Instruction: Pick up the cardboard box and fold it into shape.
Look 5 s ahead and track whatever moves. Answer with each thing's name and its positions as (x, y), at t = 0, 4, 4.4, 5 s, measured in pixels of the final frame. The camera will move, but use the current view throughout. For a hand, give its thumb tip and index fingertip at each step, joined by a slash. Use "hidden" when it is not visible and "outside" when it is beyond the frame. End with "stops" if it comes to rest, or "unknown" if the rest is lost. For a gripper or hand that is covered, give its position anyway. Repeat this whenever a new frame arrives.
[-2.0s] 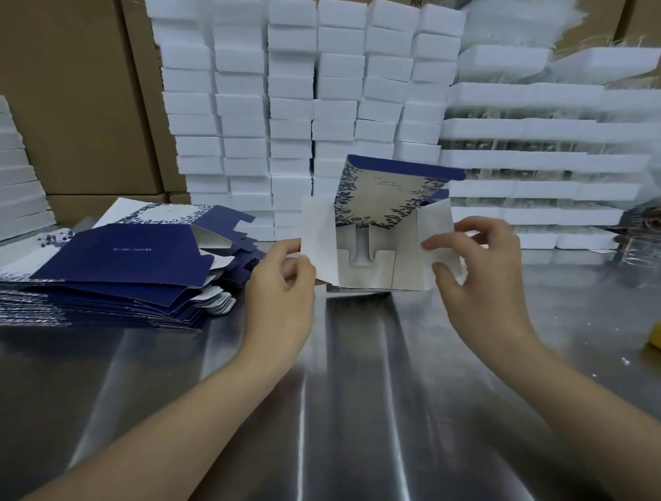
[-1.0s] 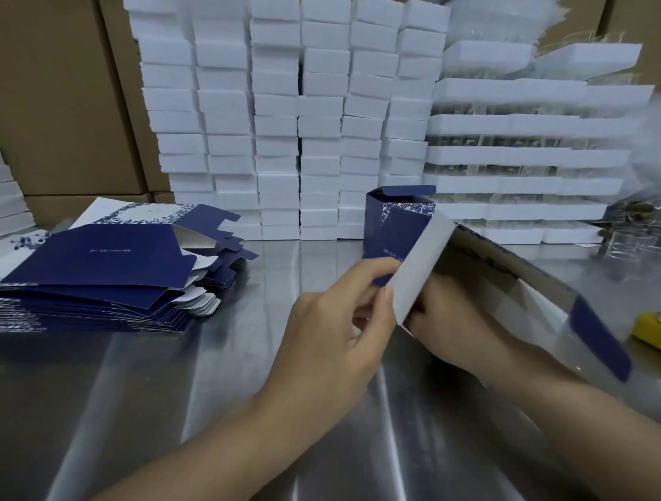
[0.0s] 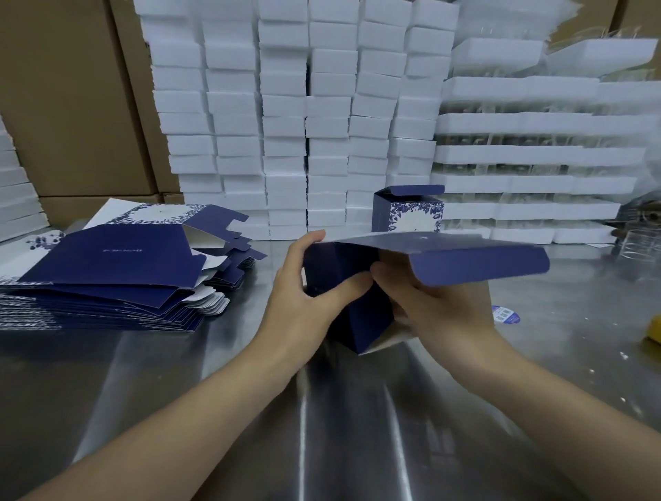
navy and white floral cardboard box: (398, 284) (332, 243) (336, 256) (385, 222)
right hand: (377, 266)/(369, 266) (352, 292)/(346, 297) (395, 235)/(389, 221) (395, 268)/(380, 287)

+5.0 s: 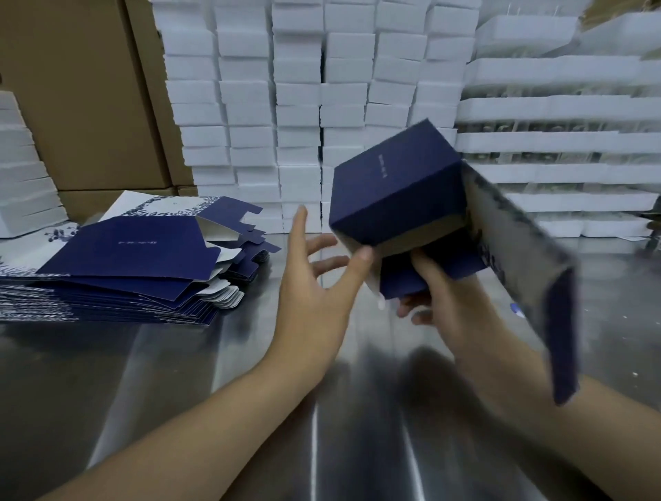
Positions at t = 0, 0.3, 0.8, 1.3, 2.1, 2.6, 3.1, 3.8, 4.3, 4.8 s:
navy and white floral cardboard box: (408, 212) (397, 221) (408, 229) (407, 224) (380, 216) (359, 215) (374, 240) (368, 276) (366, 282) (366, 283)
left hand: (365, 245)/(316, 207) (367, 269)/(373, 295) (376, 264)/(401, 311) (375, 269)/(413, 293) (336, 268)/(375, 272) (317, 264)/(356, 268) (318, 234)/(334, 264) (329, 228)/(340, 246) (334, 239)/(350, 241) (354, 250)/(356, 246)
right hand: (418, 262)/(402, 281) (379, 269)/(367, 306) (380, 276)/(398, 313) (403, 266)/(410, 308) (394, 259)/(404, 300) (372, 280)/(378, 306) (405, 244)/(410, 204) (415, 236)/(404, 236) (411, 242)/(393, 238) (401, 249)/(394, 241)

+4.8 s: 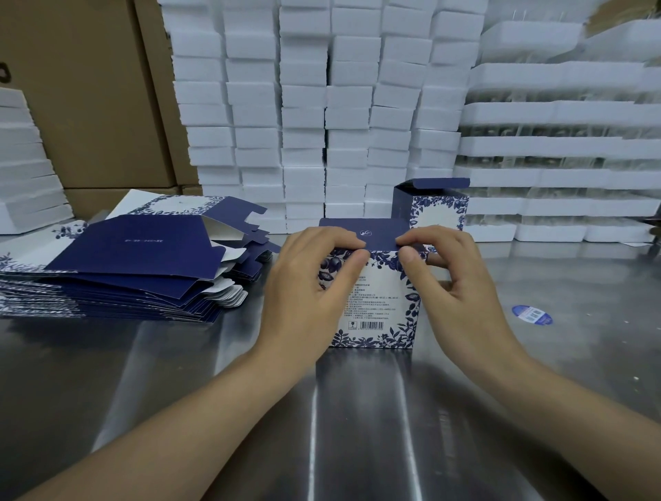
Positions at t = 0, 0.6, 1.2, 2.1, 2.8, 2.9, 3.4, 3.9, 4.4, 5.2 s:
navy and white floral cardboard box: (370, 284) (367, 283) (368, 278) (375, 283) (375, 260) (374, 243) (365, 267) (363, 261) (368, 262) (369, 261)
left hand: (358, 251)/(361, 247) (346, 257)/(351, 245) (336, 249)/(335, 244) (373, 257)/(370, 246) (335, 246)/(319, 199) (338, 263)/(322, 196) (355, 267)/(352, 237) (365, 269)/(368, 272) (351, 269)/(349, 238) (333, 261)/(339, 227)
right hand: (405, 251)/(398, 243) (411, 252)/(402, 244) (422, 247)/(404, 241) (394, 262)/(395, 247) (414, 250)/(426, 202) (410, 268)/(423, 200) (390, 285)/(391, 236) (392, 273)/(385, 271) (399, 273)/(399, 247) (429, 276)/(406, 239)

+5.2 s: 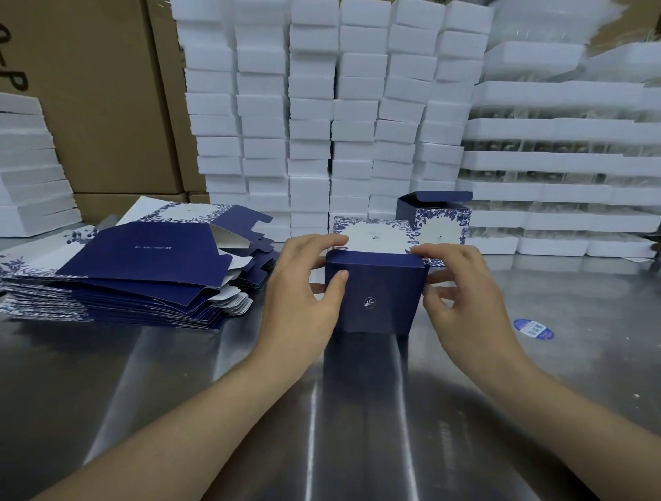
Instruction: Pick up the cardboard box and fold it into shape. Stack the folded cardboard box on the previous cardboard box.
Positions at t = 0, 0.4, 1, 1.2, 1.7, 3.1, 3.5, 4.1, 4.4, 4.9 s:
navy and white floral cardboard box: (374, 274) (352, 276) (385, 273) (399, 289) (402, 262) (440, 164) stops
navy and white floral cardboard box: (161, 243) (161, 243) (161, 243) (161, 243) (161, 243) (161, 243) (160, 239) (274, 158) (333, 219) (329, 226)
left hand: (338, 272)/(345, 239) (313, 256)/(328, 215) (362, 259)/(385, 219) (361, 275)/(381, 255) (361, 303)/(382, 263) (332, 292)/(353, 284) unknown
right hand: (432, 288)/(409, 251) (397, 294)/(398, 246) (365, 323)/(398, 227) (394, 289)/(429, 235) (388, 304)/(443, 222) (415, 184)/(477, 150) (193, 217)/(234, 243) (305, 186)/(300, 178) (361, 298)/(327, 270) (330, 293)/(323, 299)

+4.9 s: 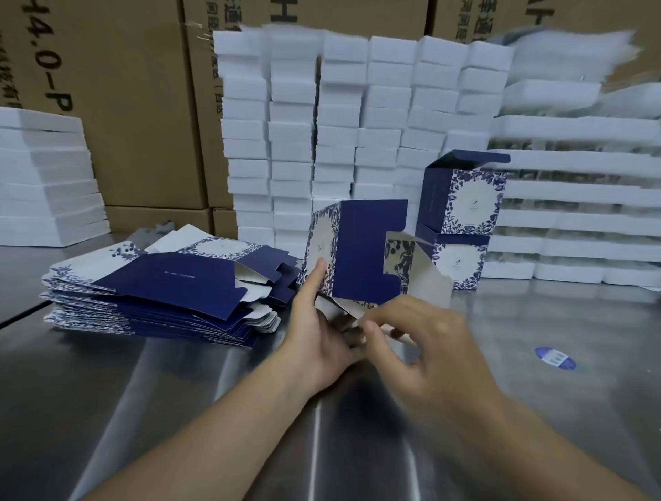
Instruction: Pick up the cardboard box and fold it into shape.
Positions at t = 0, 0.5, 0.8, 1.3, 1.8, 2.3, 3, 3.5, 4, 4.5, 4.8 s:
navy and white floral cardboard box: (362, 253) (368, 271) (394, 260) (392, 286) (394, 306) (403, 299) (387, 302) (389, 288) (379, 282) (389, 284) (395, 284)
left hand: (331, 256)/(368, 279) (340, 266)/(366, 283) (350, 292)/(349, 286) (354, 274)/(362, 288) (359, 272)/(373, 281) (361, 286)/(367, 286) (357, 300)/(363, 298) (345, 287)/(363, 291) (312, 254)/(339, 267) (333, 304)/(344, 251) (330, 306)/(366, 268)
right hand: (370, 321)/(362, 326) (435, 270)/(423, 273) (451, 263)/(452, 245) (424, 282)/(435, 264) (419, 275)/(429, 296) (429, 282)/(458, 287) (437, 291)/(430, 263) (450, 278)/(434, 266) (428, 272)/(430, 270) (435, 310)/(432, 268) (449, 313)/(420, 273)

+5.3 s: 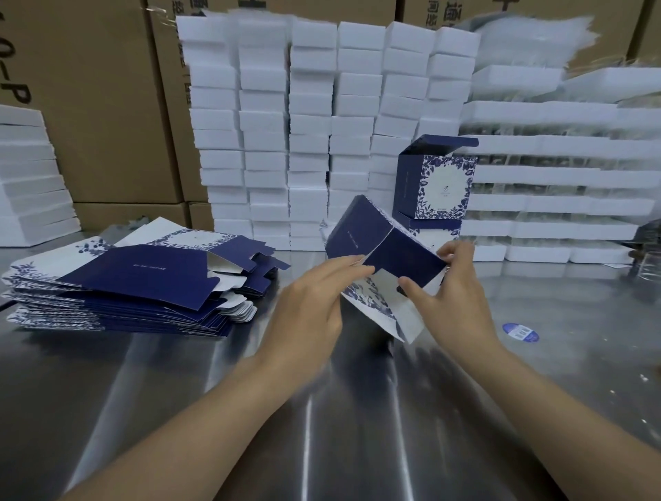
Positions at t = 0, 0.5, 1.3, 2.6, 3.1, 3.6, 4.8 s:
navy and white floral cardboard box: (382, 258) (392, 261) (374, 237) (341, 243) (350, 249) (347, 250) (364, 238)
left hand: (320, 298)/(366, 266) (340, 290)/(382, 275) (380, 274)/(393, 306) (322, 277)/(366, 297) (310, 281)/(351, 290) (326, 281)/(352, 289) (346, 283)/(359, 324)
right hand: (401, 278)/(436, 259) (424, 267)/(432, 292) (354, 283)/(349, 304) (358, 286)/(361, 315) (373, 274)/(377, 306) (397, 238)/(402, 289) (349, 287)/(359, 322)

